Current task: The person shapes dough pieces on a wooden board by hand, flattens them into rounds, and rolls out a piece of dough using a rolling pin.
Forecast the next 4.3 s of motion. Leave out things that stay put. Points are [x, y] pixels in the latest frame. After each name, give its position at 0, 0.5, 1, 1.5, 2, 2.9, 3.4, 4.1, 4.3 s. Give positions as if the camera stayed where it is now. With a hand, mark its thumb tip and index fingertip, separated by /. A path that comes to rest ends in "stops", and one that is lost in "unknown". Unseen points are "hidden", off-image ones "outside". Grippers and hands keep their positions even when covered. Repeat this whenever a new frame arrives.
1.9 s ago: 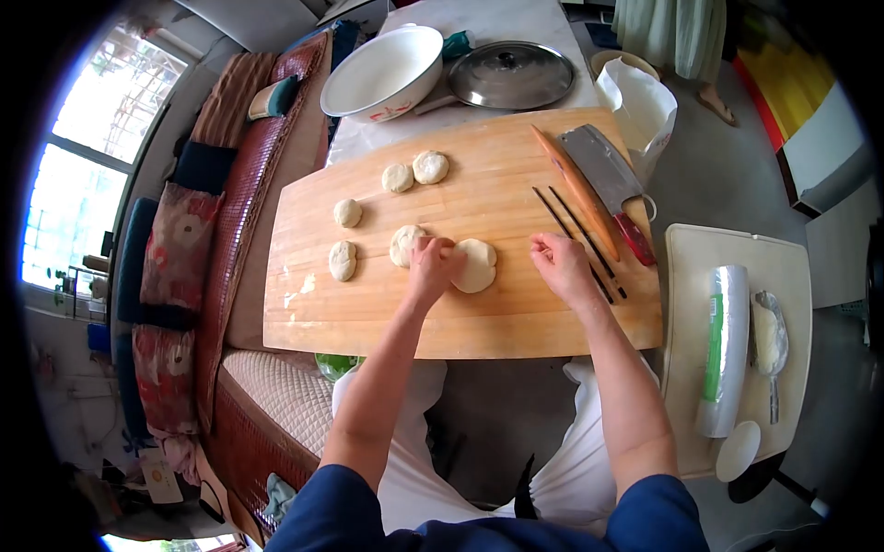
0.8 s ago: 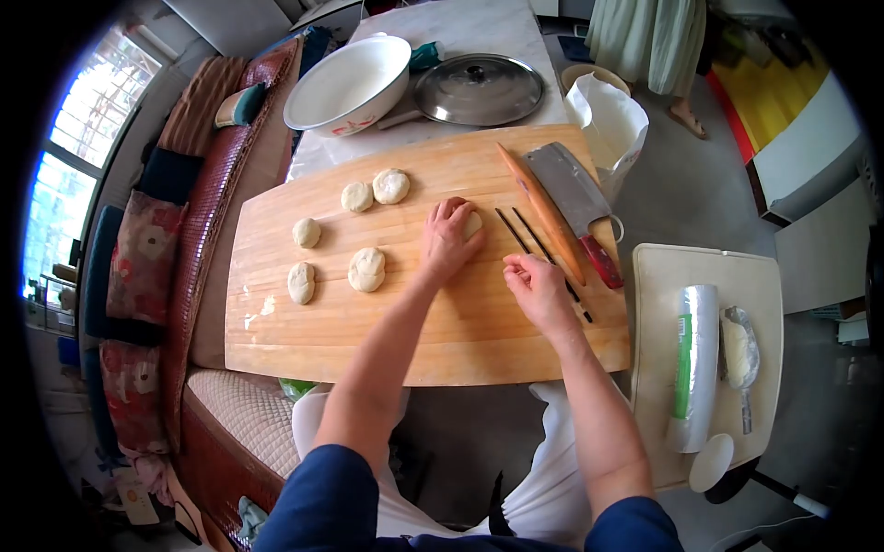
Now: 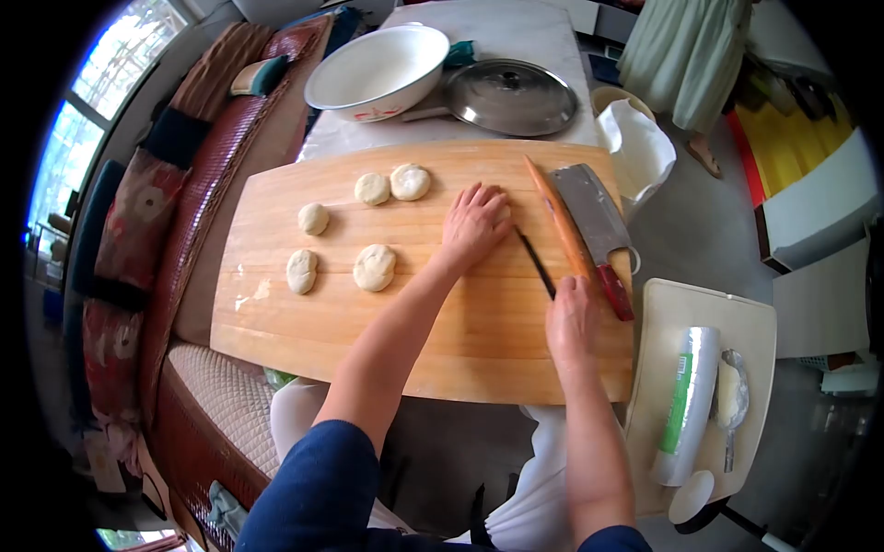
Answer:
dough piece: [486, 215] [413, 316] [305, 307] [304, 327] [251, 226] [294, 243] [335, 259] stops
small dough ball: [314, 218] [314, 218] [314, 218] [314, 218] [314, 218] [310, 223] [308, 226] [361, 161] [367, 202]
pair of black chopsticks: [546, 280] [530, 268] [523, 266] [520, 260] [517, 258] stops
left hand: [507, 220]/[505, 198] [453, 328]/[443, 293] [334, 313]/[324, 288] [330, 339]/[325, 317] [263, 212]/[250, 214] [377, 228]/[388, 195] [321, 237]/[315, 217] [369, 168]/[367, 158] [374, 215]/[375, 200]
right hand: [564, 295]/[564, 291] [543, 283]/[540, 275] [529, 280]/[526, 265] [523, 280]/[522, 262] stops

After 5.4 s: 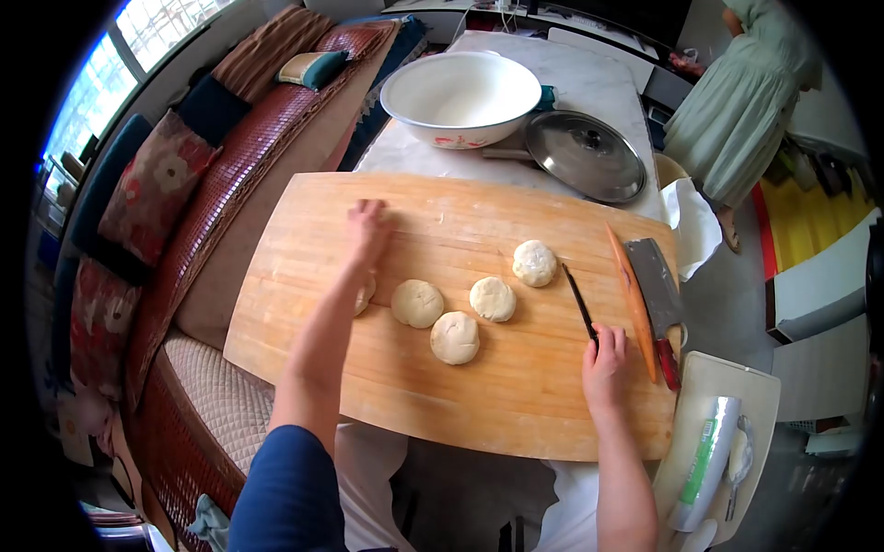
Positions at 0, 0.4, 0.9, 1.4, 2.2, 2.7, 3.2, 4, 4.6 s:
small dough ball: [370, 218] [473, 218] [300, 215] [418, 212] [445, 207] [415, 250] [411, 254] [441, 219] [458, 223]
pair of black chopsticks: [587, 323] [588, 323] [586, 317] [586, 320] [589, 324] [589, 322] [589, 322] [591, 325] [607, 323]
left hand: [391, 221]/[384, 206] [489, 226]/[489, 211] [314, 209]/[306, 201] [437, 218]/[435, 200] [465, 214]/[462, 199] [431, 239]/[431, 227] [437, 244]/[434, 219] [438, 240]/[430, 214] [468, 235]/[467, 216]
right hand: [591, 345]/[595, 327] [591, 344]/[595, 325] [592, 341]/[595, 323] [590, 342]/[593, 324] [594, 344]/[597, 327] [594, 344]/[597, 327] [594, 344]/[598, 327] [593, 344]/[598, 327] [609, 341]/[614, 323]

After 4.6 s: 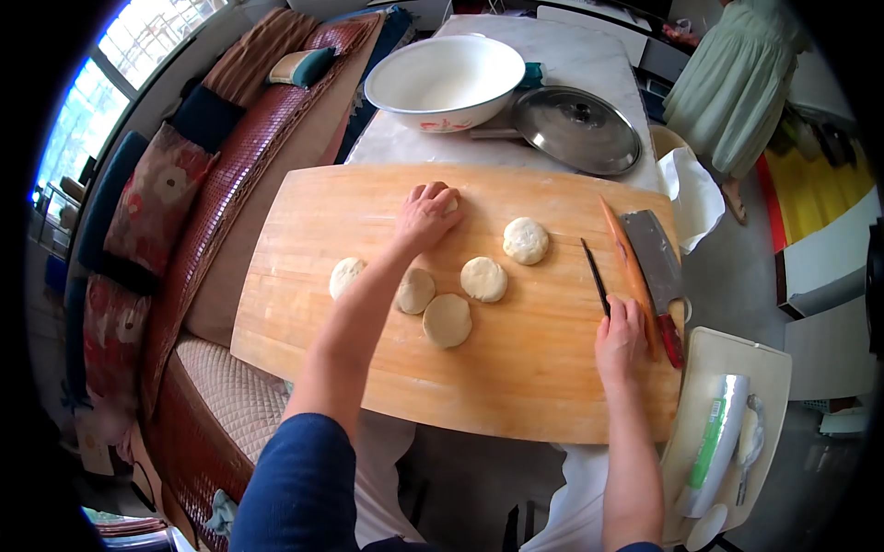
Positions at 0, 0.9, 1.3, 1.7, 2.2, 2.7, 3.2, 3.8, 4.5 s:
dough piece: [414, 291] [389, 262] [410, 200] [458, 220] [387, 268] [323, 315] stops
dough piece: [446, 320] [446, 320] [446, 320] [446, 320] [446, 320] [455, 315] [374, 262] stops
small dough ball: [445, 206] [309, 252] stops
dough piece: [483, 279] [483, 279] [483, 279] [483, 279] [483, 279] [480, 272] [385, 222] stops
floury dough piece: [525, 240] [525, 240] [525, 240] [525, 240] [525, 240] [525, 240] [530, 248] [493, 207] [469, 342]
left hand: [458, 217]/[455, 198] [405, 268]/[401, 239] [430, 190]/[415, 174] [469, 232]/[474, 212] [355, 315]/[353, 289] [495, 313]/[505, 279] [539, 267]/[539, 233] [518, 213]/[513, 190] [568, 368]/[596, 349]
right hand: [606, 318]/[611, 299] [574, 324]/[577, 304] [581, 326]/[586, 307] [583, 325]/[586, 308] [586, 331]/[588, 315] [583, 327]/[586, 311] [586, 328]/[588, 311] [615, 323]/[620, 310] [643, 316]/[656, 294]

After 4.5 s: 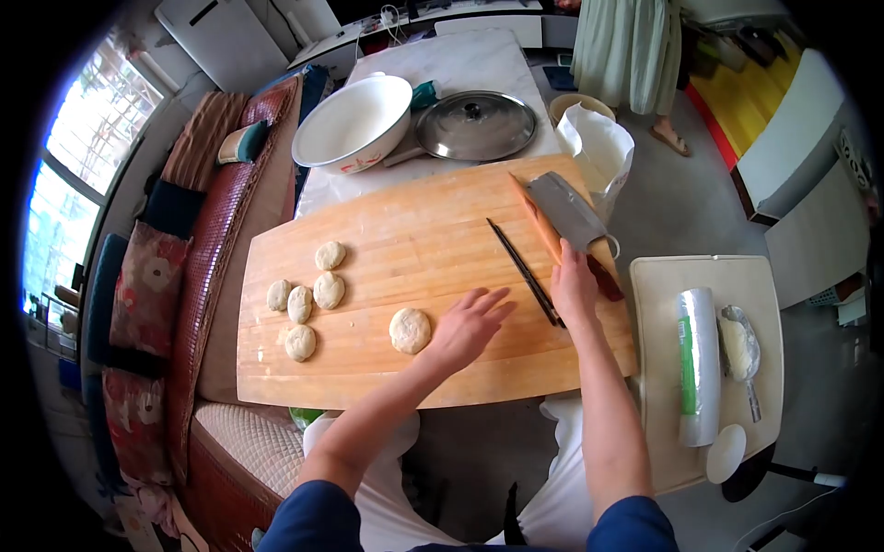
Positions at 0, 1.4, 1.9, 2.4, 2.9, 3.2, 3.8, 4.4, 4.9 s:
floury dough piece: [410, 330] [410, 330] [410, 330] [410, 330] [433, 332] [355, 338] [348, 335] [351, 332] [359, 322]
pair of black chopsticks: [526, 273] [595, 412] [729, 451] [730, 463] [724, 445] stops
tapered wooden rolling pin: [544, 228] [539, 253] [539, 253] [539, 253] [527, 241] [525, 232] stops
left hand: [494, 328]/[512, 303] [568, 441]/[616, 426] [398, 439]/[402, 420] [396, 387]/[380, 357] [450, 344]/[450, 325] [367, 343]/[363, 326] [365, 323]/[352, 299] [331, 326]/[316, 317] [367, 339]/[348, 315]
right hand: [559, 264]/[565, 240] [608, 432]/[611, 431] [721, 478]/[729, 473] [716, 448]/[728, 435] [554, 297]/[557, 268] [547, 276]/[548, 247] [546, 275]/[546, 246] [551, 272]/[555, 246] [550, 273]/[555, 247]

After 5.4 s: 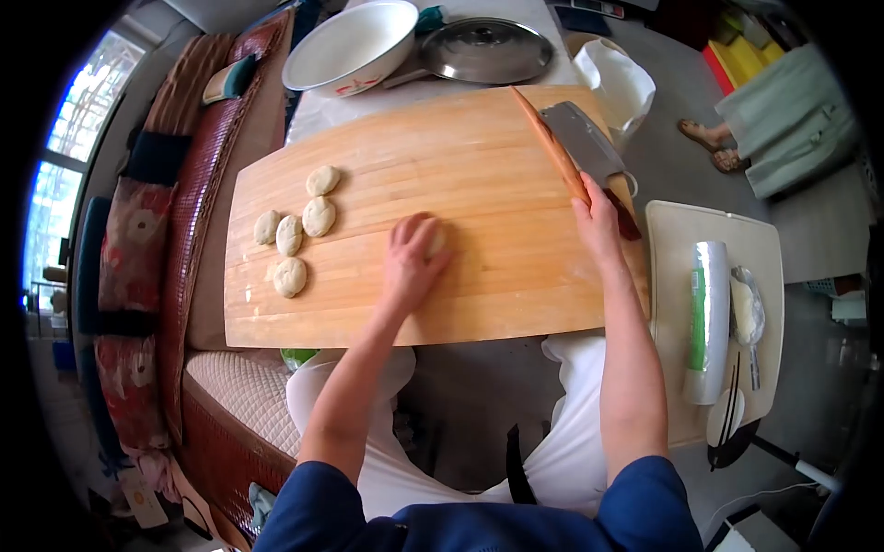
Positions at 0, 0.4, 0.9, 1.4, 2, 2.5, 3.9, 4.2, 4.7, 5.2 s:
floury dough piece: [428, 241] [586, 286] [368, 303] [393, 262] [429, 251] [438, 254] [568, 274] [415, 198] [417, 142] [462, 250]
tapered wooden rolling pin: [555, 149] [567, 151] [547, 159] [524, 158] [538, 159] [544, 156] [571, 151] [555, 149] [542, 145] [523, 154]
left hand: [446, 250]/[437, 221] [610, 304]/[616, 281] [385, 310]/[376, 283] [411, 269]/[398, 237] [462, 229]/[450, 196] [454, 223]/[439, 192] [595, 296]/[599, 264] [439, 201]/[424, 174] [438, 140]/[422, 120] [468, 218]/[458, 181]
right hand: [575, 197]/[581, 173] [590, 201]/[596, 176] [571, 207]/[575, 180] [551, 207]/[554, 179] [564, 210]/[567, 182] [571, 209]/[575, 180] [595, 209]/[600, 182] [585, 207]/[588, 180] [572, 202]/[575, 173] [556, 212]/[560, 183]

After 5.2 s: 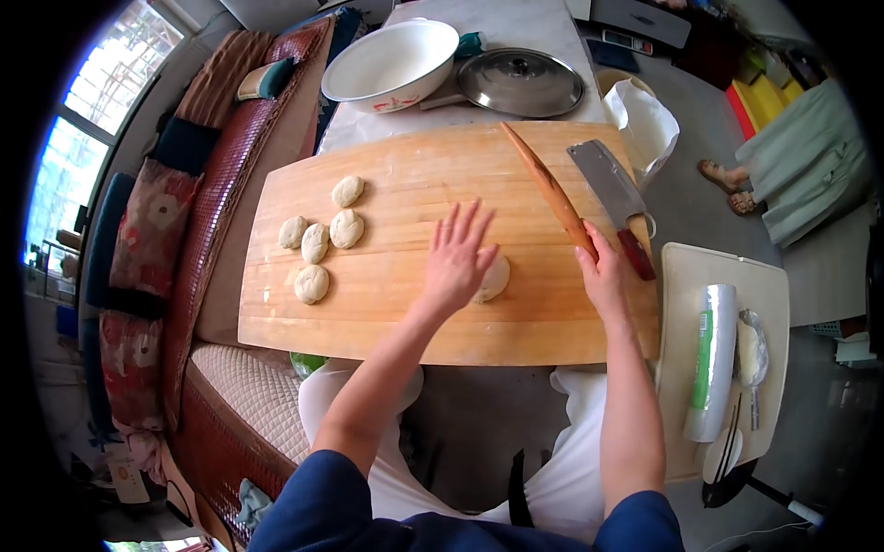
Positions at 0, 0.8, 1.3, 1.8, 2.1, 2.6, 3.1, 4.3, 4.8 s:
floury dough piece: [488, 277] [488, 277] [488, 277] [488, 277] [488, 277] [488, 277] [488, 277] [417, 157] [529, 149]
tapered wooden rolling pin: [552, 190] [485, 280] [491, 291] [489, 295] [477, 250] [475, 244] [524, 227] [616, 158] [622, 158]
left hand: [495, 247]/[489, 210] [438, 299]/[424, 261] [460, 350]/[436, 287] [454, 350]/[433, 290] [445, 260]/[418, 218] [437, 250]/[407, 214] [414, 255]/[409, 231] [419, 157]/[401, 139] [552, 155]/[535, 130]
right hand: [579, 248]/[585, 221] [552, 290]/[538, 265] [541, 288]/[537, 261] [539, 302]/[533, 272] [525, 241]/[521, 218] [519, 239]/[513, 220] [566, 273]/[575, 258] [622, 228]/[625, 228] [628, 230]/[626, 230]

